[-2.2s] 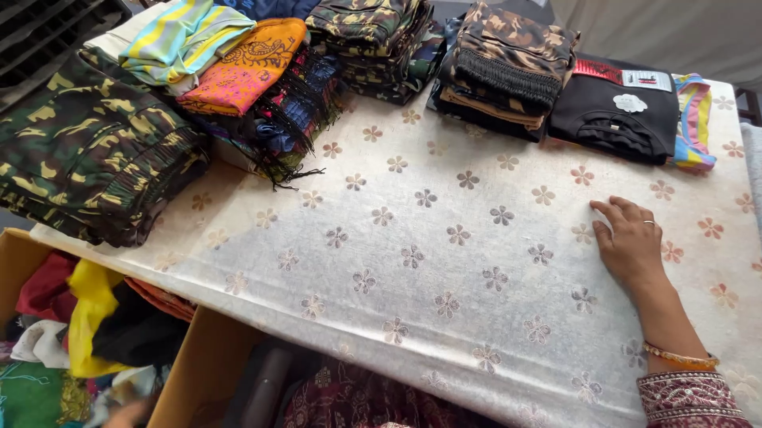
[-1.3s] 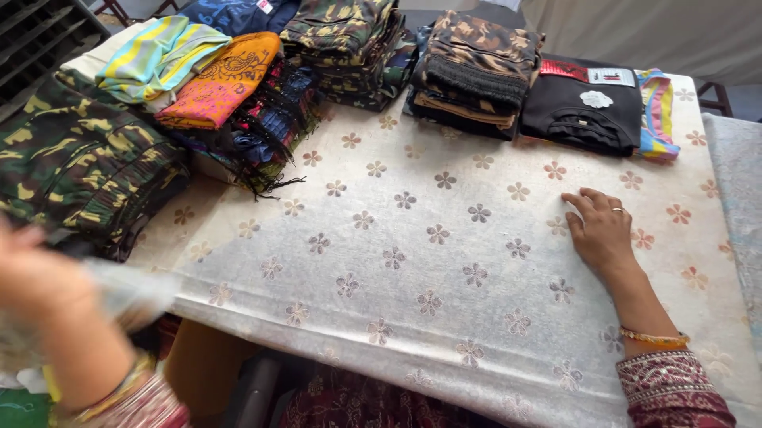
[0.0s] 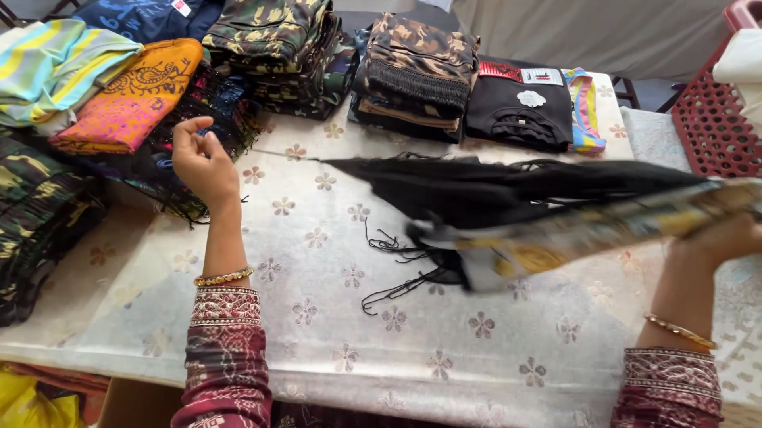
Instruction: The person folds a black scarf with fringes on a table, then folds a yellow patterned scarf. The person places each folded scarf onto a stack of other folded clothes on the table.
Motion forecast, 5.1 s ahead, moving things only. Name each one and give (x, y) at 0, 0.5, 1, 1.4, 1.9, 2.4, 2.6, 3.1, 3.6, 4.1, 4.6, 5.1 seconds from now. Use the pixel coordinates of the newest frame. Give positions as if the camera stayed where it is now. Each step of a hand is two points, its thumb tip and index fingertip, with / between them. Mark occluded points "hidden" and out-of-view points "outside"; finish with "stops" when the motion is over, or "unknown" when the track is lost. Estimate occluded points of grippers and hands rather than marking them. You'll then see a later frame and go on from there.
black fringed scarf: (500, 196) (481, 209) (457, 193) (410, 189) (408, 190) (414, 204) (420, 216) (470, 221) (442, 206) (420, 248) (451, 232) (461, 236)
grey and yellow floral scarf with black border: (571, 238) (572, 270) (571, 263) (578, 245) (709, 247) (655, 221) stops
left hand: (211, 132)/(210, 123) (340, 170)/(333, 148) (345, 168)/(350, 164) (299, 166)/(307, 160) (334, 174)/(346, 163) (419, 283)/(435, 280) (395, 290)/(413, 289) (375, 212)/(364, 185) (276, 166)/(285, 169) (357, 190)/(342, 150) (347, 192)/(359, 181) (366, 230)/(377, 228)
right hand: (740, 189)/(751, 177) (641, 201)/(643, 174) (559, 221)/(559, 209) (613, 210)/(613, 204) outside (497, 233)/(495, 214) (553, 197)/(548, 195) (634, 193)/(642, 180) (594, 199)/(596, 198) (501, 235)/(507, 217) (601, 185)/(596, 198) (469, 275)/(471, 262)

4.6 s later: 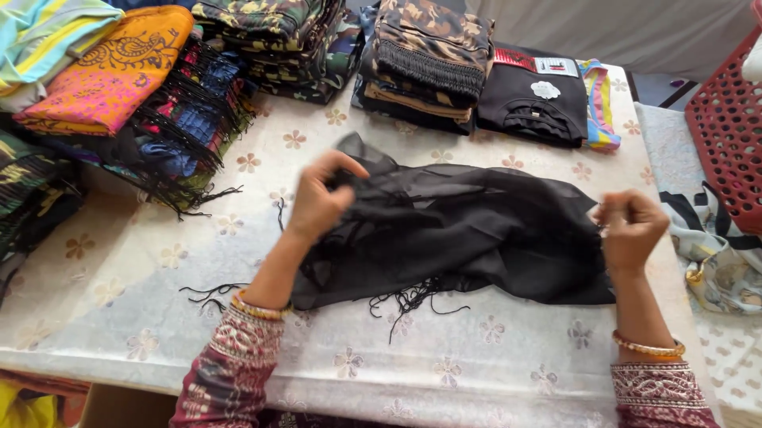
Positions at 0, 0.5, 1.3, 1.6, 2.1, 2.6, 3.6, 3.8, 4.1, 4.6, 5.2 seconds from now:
black fringed scarf: (458, 235) (473, 243) (487, 243) (463, 259) (464, 258) (478, 254) (472, 233) (472, 235) (485, 245) (499, 255) (473, 279)
left hand: (352, 191)/(366, 180) (374, 235)/(388, 235) (432, 274)/(434, 264) (401, 288)/(413, 281) (396, 259)/(399, 251) (382, 229)/(381, 224) (232, 159)/(241, 148) (237, 201)/(254, 188) (249, 264)/(278, 249) (438, 307)/(474, 296) (462, 187)/(487, 185)
right hand: (613, 193)/(607, 206) (476, 281)/(478, 268) (461, 285)/(457, 246) (478, 311)/(459, 281) (630, 243)/(631, 236) (704, 200)/(704, 191) (726, 239)/(724, 228) (748, 225)/(746, 221) outside (576, 202)/(581, 190) (578, 211)/(586, 199)

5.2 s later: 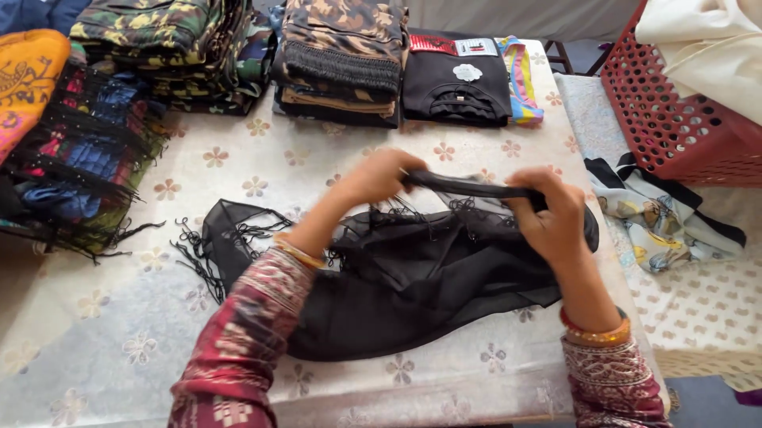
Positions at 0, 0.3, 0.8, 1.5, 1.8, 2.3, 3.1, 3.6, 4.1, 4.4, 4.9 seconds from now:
black fringed scarf: (423, 276) (422, 272) (421, 243) (409, 241) (403, 237) (431, 238) (425, 240) stops
left hand: (402, 185)/(426, 178) (241, 65)/(259, 63) (230, 213)/(230, 191) (244, 208)/(237, 199) (234, 194)/(227, 190) (222, 221)/(217, 218) (273, 215)/(259, 220) (277, 210)/(267, 204) (251, 205)/(241, 194) (266, 212)/(260, 191) (240, 194)/(238, 193)
right hand: (510, 194)/(514, 182) (534, 193)/(535, 179) (540, 210)/(541, 170) (241, 222)/(230, 181) (248, 208)/(250, 191) (334, 142)/(329, 145) (279, 187)/(286, 187) (272, 183)/(270, 199) (274, 200)/(263, 188) (273, 194)/(266, 187) (267, 196)/(267, 192)

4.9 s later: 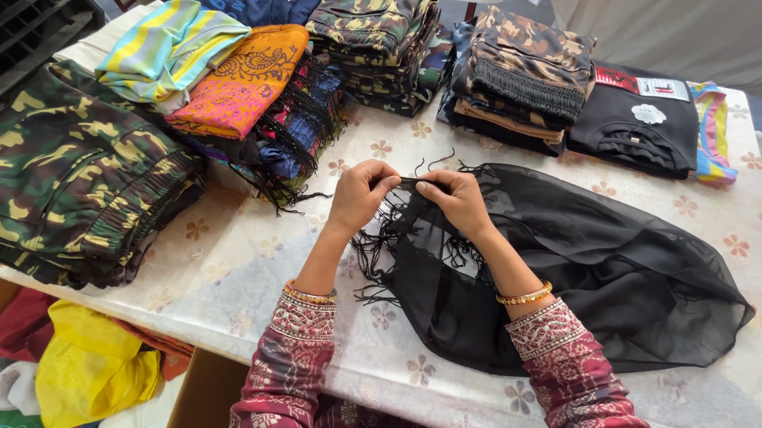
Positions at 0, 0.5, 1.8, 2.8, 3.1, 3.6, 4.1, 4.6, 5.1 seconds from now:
black fringed scarf: (566, 266) (564, 265) (565, 268) (563, 262) (575, 265) (544, 270) (518, 263) (562, 257) (543, 257)
left hand: (399, 178)/(396, 177) (385, 178)/(381, 173) (379, 182)/(382, 176) (373, 178)/(370, 171) (370, 170)/(364, 164) (290, 155)/(293, 136) (214, 158)/(220, 157) (249, 97)/(249, 96) (242, 126)/(248, 132)
right hand: (418, 186)/(417, 183) (418, 185)/(418, 181) (413, 189)/(416, 184) (419, 192)/(421, 184) (426, 189)/(426, 180) (664, 254)/(679, 225) (710, 320)/(720, 300) outside outside

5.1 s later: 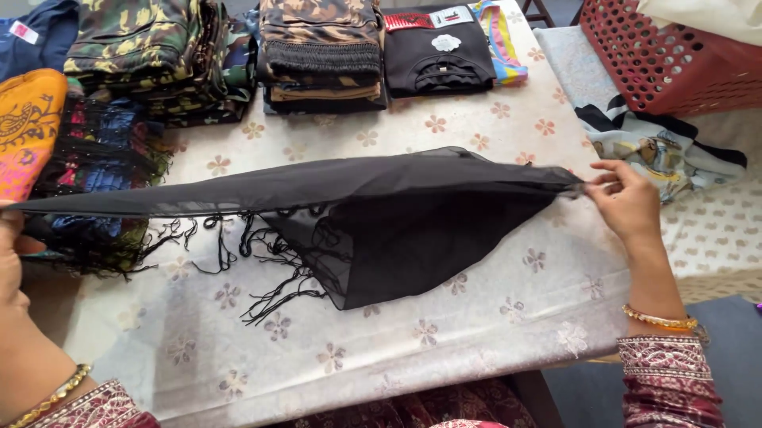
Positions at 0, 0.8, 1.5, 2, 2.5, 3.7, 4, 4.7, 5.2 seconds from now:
black fringed scarf: (393, 220) (366, 226) (370, 228) (398, 154) outside (348, 278) (361, 270) (410, 265) (415, 259)
left hand: (20, 219)/(33, 222) (29, 215)/(23, 222) (7, 226)/outside (96, 96)/(90, 93) outside (3, 143)/(1, 128) (17, 127)/(29, 116) (421, 167)/(423, 164) (421, 172)/(423, 168)
right hand: (589, 187)/(594, 168) (412, 202)/(409, 192) (409, 169)/(408, 167) (555, 37)/(551, 30) unknown

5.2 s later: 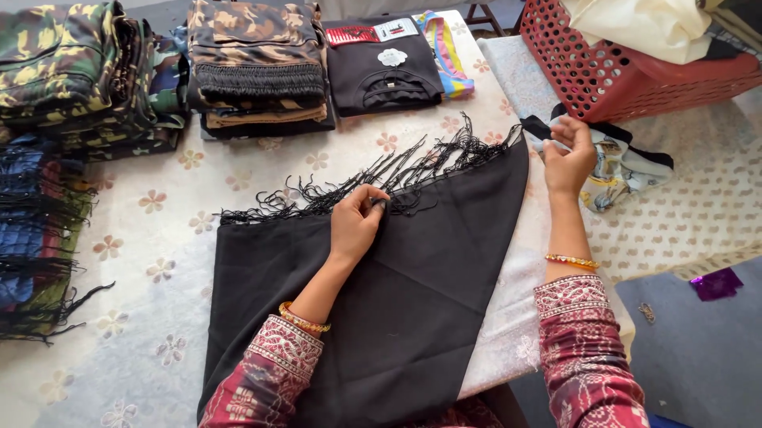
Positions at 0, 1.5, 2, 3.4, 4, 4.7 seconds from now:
black fringed scarf: (381, 291) (412, 291) (412, 285) (384, 304) (392, 307) (388, 301)
left hand: (383, 203)/(384, 200) (372, 372)/(384, 318) (384, 359)/(398, 310) (347, 228)/(338, 183) (312, 232)/(317, 227) outside/(355, 422)
right hand: (545, 140)/(559, 119) (530, 155)/(535, 137) (520, 157)/(535, 150) (379, 234)/(375, 217) (403, 204)/(401, 197) (475, 388)/(438, 378)

